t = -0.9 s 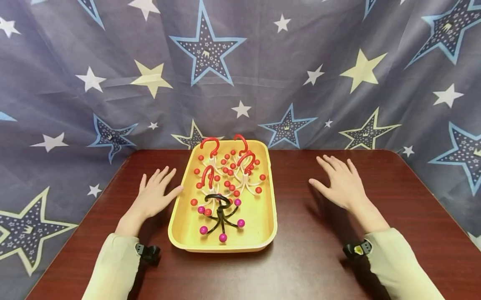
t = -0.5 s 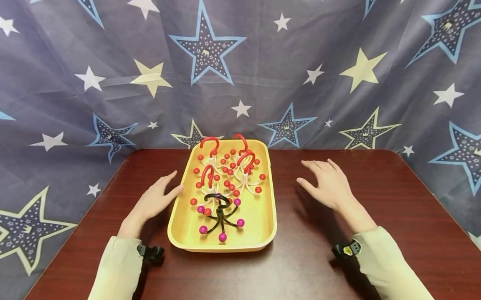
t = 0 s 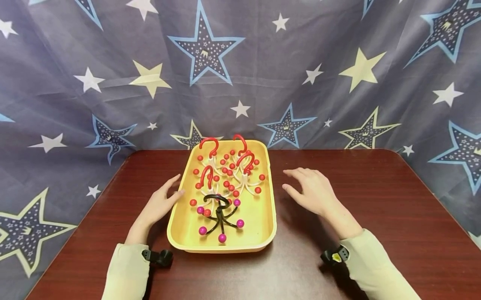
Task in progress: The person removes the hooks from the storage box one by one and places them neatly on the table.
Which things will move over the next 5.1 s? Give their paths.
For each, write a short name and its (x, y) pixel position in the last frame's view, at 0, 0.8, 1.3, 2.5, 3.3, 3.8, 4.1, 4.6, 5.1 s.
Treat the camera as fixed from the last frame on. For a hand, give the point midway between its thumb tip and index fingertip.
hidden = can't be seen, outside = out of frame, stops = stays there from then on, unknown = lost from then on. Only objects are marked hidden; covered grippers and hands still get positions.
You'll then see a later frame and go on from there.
black hook with magenta balls: (219, 213) (219, 213) (219, 213) (220, 214) (224, 216) (228, 213) (231, 211) (235, 208) (237, 204)
right hand: (278, 178) (247, 191) (225, 203) (220, 207) (223, 203) (225, 199) (230, 196) (234, 191) (237, 188)

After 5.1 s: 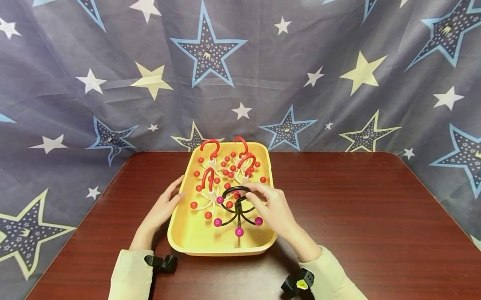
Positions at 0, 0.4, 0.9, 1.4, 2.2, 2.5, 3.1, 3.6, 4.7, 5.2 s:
black hook with magenta balls: (238, 206) (241, 203) (245, 200) (249, 197) (256, 191) (260, 188) (270, 183) (280, 179) (297, 168) (299, 166)
right hand: (239, 190) (242, 186) (246, 184) (251, 181) (260, 175) (266, 171) (276, 166) (288, 161) (302, 153) (302, 151)

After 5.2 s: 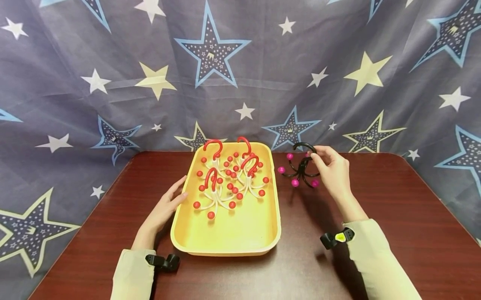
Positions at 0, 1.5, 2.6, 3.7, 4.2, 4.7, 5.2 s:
right hand: (306, 151) (310, 150) (312, 148) (298, 142) (275, 147) (260, 156) (250, 159)

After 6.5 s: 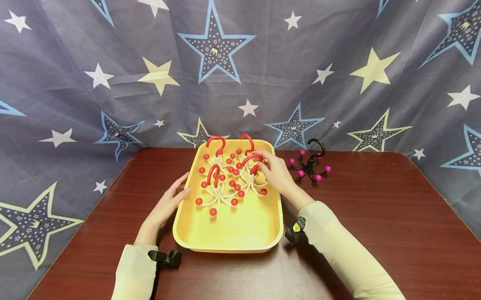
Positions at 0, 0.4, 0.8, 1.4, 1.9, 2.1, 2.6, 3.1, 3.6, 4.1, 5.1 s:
red and white hook: (252, 177) (251, 177) (251, 177) (251, 177) (252, 176) (252, 174) (256, 172) (262, 170) (274, 169) (292, 169) (318, 172)
right hand: (251, 158) (251, 158) (251, 159) (252, 159) (253, 157) (254, 156) (260, 152) (268, 150) (282, 149) (302, 151) (331, 155)

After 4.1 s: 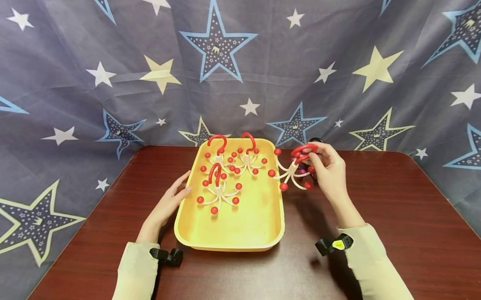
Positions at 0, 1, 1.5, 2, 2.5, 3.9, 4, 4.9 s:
red and white hook: (293, 167) (321, 171) (333, 171) (346, 172) (351, 176) (352, 180) stops
right hand: (303, 150) (333, 154) (346, 153) (360, 154) (364, 157) (364, 163) (364, 163) (368, 158)

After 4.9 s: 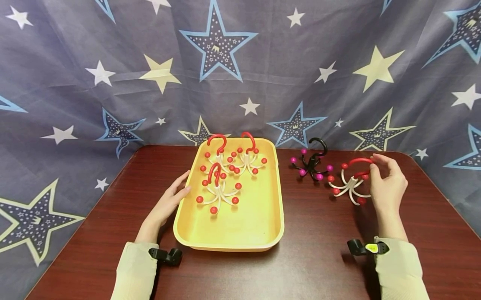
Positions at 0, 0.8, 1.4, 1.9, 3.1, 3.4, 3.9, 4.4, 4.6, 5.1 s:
right hand: (368, 158) (352, 154) (332, 152) (299, 145) (222, 156) (214, 161) (209, 163) (210, 166) stops

